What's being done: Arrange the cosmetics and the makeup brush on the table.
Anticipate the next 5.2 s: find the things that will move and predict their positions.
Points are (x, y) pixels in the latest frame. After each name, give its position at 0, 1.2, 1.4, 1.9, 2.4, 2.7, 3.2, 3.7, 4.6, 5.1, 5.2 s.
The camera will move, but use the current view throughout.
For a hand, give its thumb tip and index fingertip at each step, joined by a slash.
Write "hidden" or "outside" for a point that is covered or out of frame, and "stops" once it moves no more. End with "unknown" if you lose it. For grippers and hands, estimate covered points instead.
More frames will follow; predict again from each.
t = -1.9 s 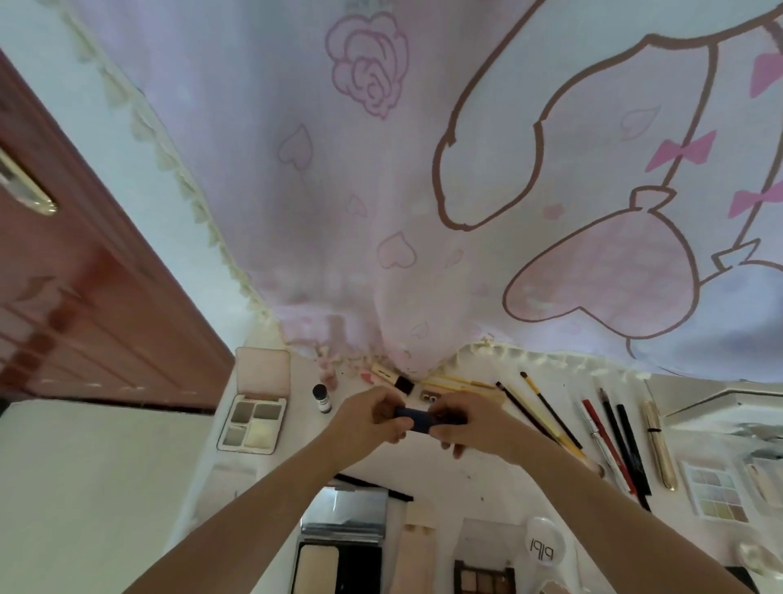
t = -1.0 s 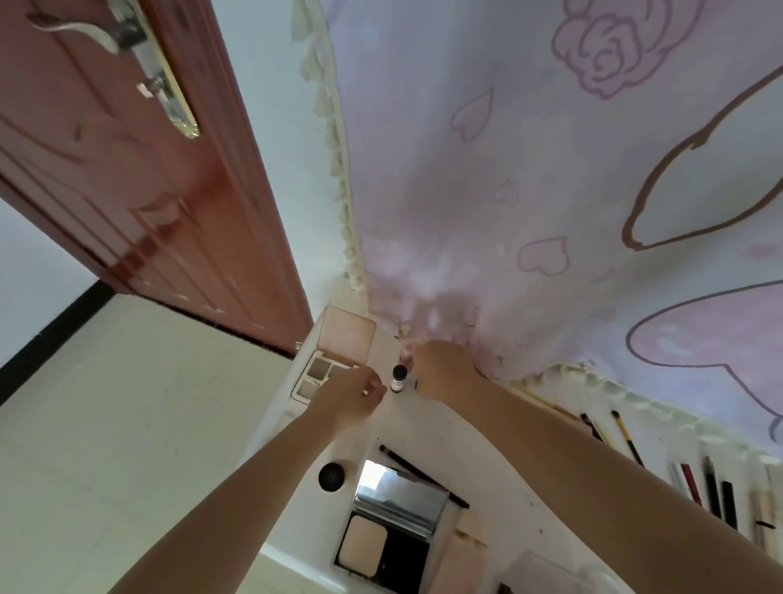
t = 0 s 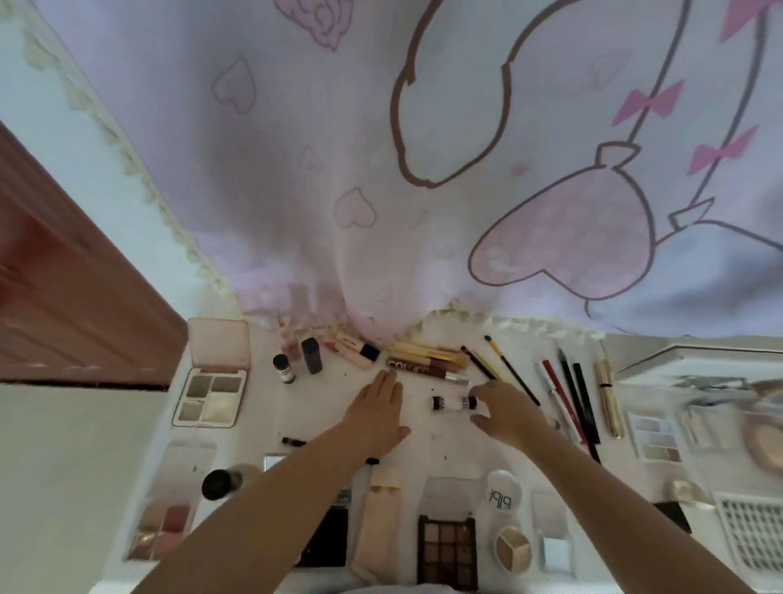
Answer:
small white bottle with black cap: (454, 403) (439, 373) (437, 374) (432, 367) (414, 351) (411, 356) (409, 366) (392, 381) (297, 391) (298, 382) (298, 382)
left hand: (407, 422)/(397, 374) (414, 349)/(422, 367) (411, 359)/(421, 371) (404, 347)/(416, 364) (384, 342)/(388, 356) (378, 343)/(386, 355) (379, 348)/(388, 363) (357, 347)/(358, 371) (232, 425)/(159, 408) (232, 426)/(157, 403) (233, 423)/(160, 399)
right hand: (469, 409)/(467, 387) (455, 352)/(461, 386) (453, 351)/(460, 390) (450, 333)/(460, 374) (431, 350)/(424, 339) (421, 367)/(413, 339) (409, 366)/(400, 360) (380, 385)/(374, 375) (300, 386)/(298, 374) (306, 385)/(309, 361) (318, 382)/(320, 361)

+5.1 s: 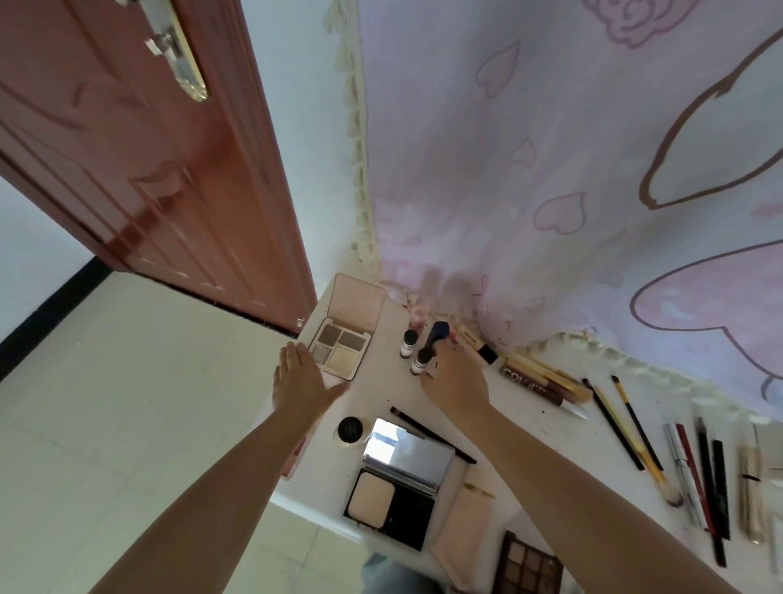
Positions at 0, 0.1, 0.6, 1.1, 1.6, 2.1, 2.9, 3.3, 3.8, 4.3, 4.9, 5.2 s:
brown cosmetic pen with white cap: (542, 392) (542, 392) (538, 388) (565, 411) (636, 420) (604, 395) (656, 443) (720, 460) (747, 459) (773, 461) (753, 538) (756, 533)
left hand: (350, 379)/(294, 338) (352, 376)/(300, 335) (447, 349)/(433, 302) (548, 409)/(540, 384) (602, 415)/(599, 437) (565, 387)/(562, 401) (620, 428)/(617, 449) (674, 437)/(655, 448) (662, 447)/(687, 445) (693, 463)/(684, 446) (556, 466)/(555, 413) (555, 465)/(557, 413)
right hand: (427, 365)/(431, 343) (439, 366)/(442, 346) (568, 397)/(570, 388) (591, 408)/(582, 416) (677, 392)/(684, 388) (614, 398)/(622, 378) (684, 422)/(676, 451) (742, 447)/(750, 467) (775, 464)/outside (757, 439)/(753, 457) (745, 484)/(730, 480) (740, 483)/(732, 486)

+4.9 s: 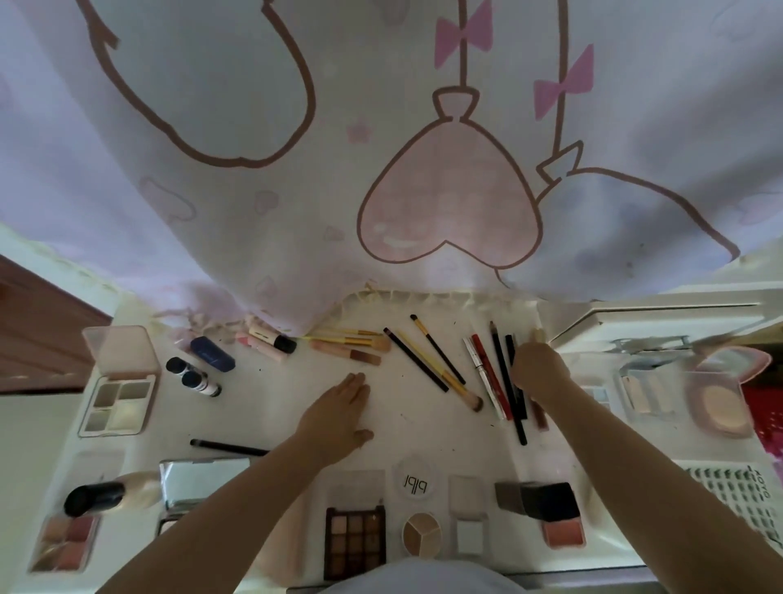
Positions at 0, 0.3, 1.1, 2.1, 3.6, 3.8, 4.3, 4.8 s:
brown cosmetic pen with white cap: (537, 410) (538, 405) (532, 387) stops
peach and mauve lip gloss tube: (346, 352) (346, 352) (339, 355) (485, 210) (539, 87) (541, 79) (528, 85) (506, 112)
left hand: (373, 422)/(367, 372) (371, 422)/(368, 372) (306, 407)/(307, 376) (486, 209)/(449, 206) (525, 111)/(495, 133) (504, 72)/(451, 111) (492, 87)/(476, 61) (461, 114)/(439, 122)
right hand: (528, 366)/(525, 366) (526, 367)/(527, 370) (365, 361)/(366, 355) (530, 158)/(548, 223) outside/(539, 104) (641, 58)/(605, 49) (601, 80)/(616, 55) (579, 113)/(594, 25)

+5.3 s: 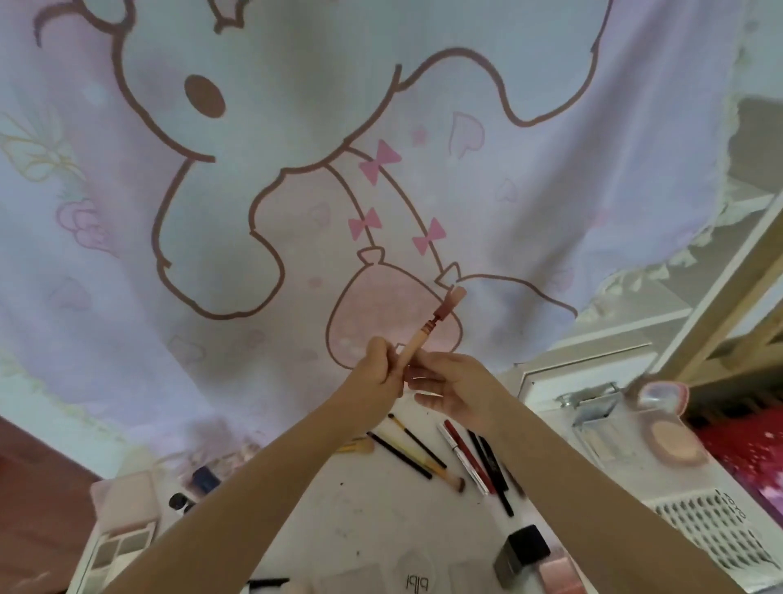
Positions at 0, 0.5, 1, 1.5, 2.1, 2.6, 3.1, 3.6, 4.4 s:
peach and mauve lip gloss tube: (427, 329) (454, 395) (471, 430) (461, 421) (465, 427) stops
slim black eyeliner pencil: (399, 454) (399, 454) (399, 454) (399, 454) (383, 446) (383, 339) (392, 264) (342, 252) (378, 281)
left hand: (398, 360)/(398, 365) (399, 434)/(387, 436) (373, 527)/(351, 463) (382, 522)/(349, 464) (365, 516)/(349, 464) (380, 345)/(366, 359) (374, 268)/(351, 287) (319, 261)/(302, 282) (356, 289)/(340, 312)
right hand: (411, 354)/(401, 363) (461, 409)/(480, 422) (478, 450)/(483, 461) (459, 443)/(465, 445) (408, 456)/(409, 453) (402, 326)/(395, 335) (413, 260)/(396, 267) (429, 224)/(414, 238) (410, 269)/(395, 274)

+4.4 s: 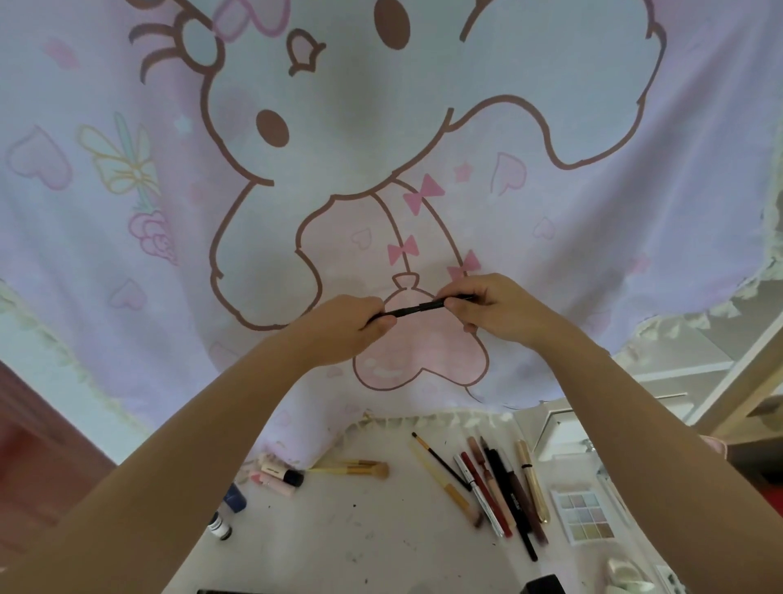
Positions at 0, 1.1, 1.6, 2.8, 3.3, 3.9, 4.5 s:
slim black eyeliner pencil: (416, 309) (473, 447) (482, 503) (472, 497) stops
yellow-handled makeup brush: (448, 487) (448, 487) (451, 487) (431, 511) (394, 441) (421, 482) (428, 467)
thin black brush with gold ferrule: (440, 461) (440, 461) (440, 461) (440, 461) (440, 461) (431, 474) (441, 473)
pair of yellow makeup brushes: (350, 469) (350, 469) (350, 469) (350, 469) (350, 469) (358, 464) (398, 462)
left hand: (392, 313)/(375, 334) (432, 473)/(423, 472) (435, 492)/(443, 465) (425, 505)/(435, 498) (400, 454)/(398, 457) (350, 482)/(353, 442) (410, 468)/(398, 469)
right hand: (446, 298)/(431, 302) (467, 431)/(469, 447) (468, 477)/(475, 491) (459, 466)/(463, 467) (439, 476)/(439, 472) (422, 492)/(434, 482) (439, 490)/(443, 487)

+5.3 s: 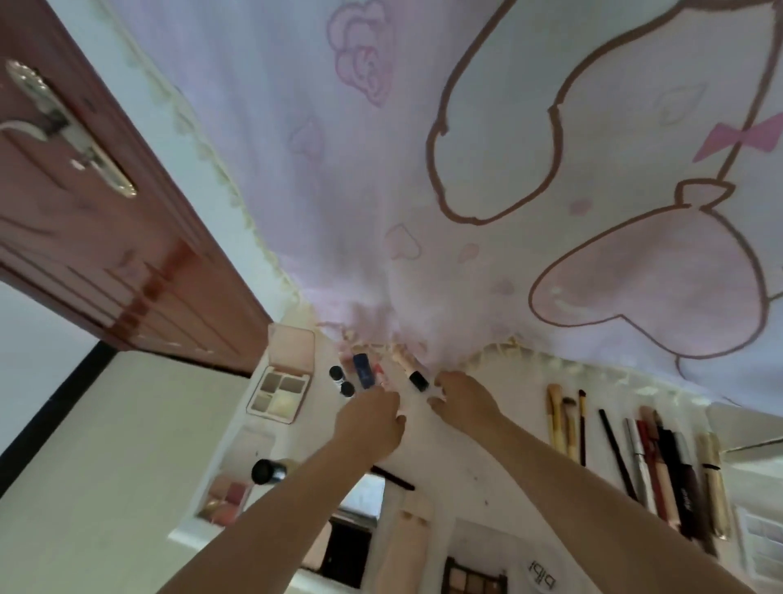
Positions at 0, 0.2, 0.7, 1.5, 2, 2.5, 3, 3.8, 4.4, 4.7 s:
beige concealer tube with black cap: (410, 371) (407, 369) (438, 384) (460, 348) (428, 327) (447, 314) (442, 326) (422, 348) (307, 360) (317, 406)
left hand: (404, 405)/(395, 392) (369, 389)/(365, 373) (424, 380)/(436, 363) (446, 342)/(433, 350) (419, 294)/(400, 352) (431, 306)/(427, 330) (422, 319)/(417, 348) (407, 352)/(404, 368) (313, 383)/(312, 380) (327, 415)/(323, 415)
right hand: (429, 392)/(436, 381) (414, 375)/(422, 367) (451, 381)/(443, 391) (478, 308)/(483, 359) (451, 273)/(457, 311) (466, 280)/(463, 325) (465, 316)/(458, 326) (443, 328)/(433, 336) (408, 385)/(404, 390) (394, 398)/(410, 386)

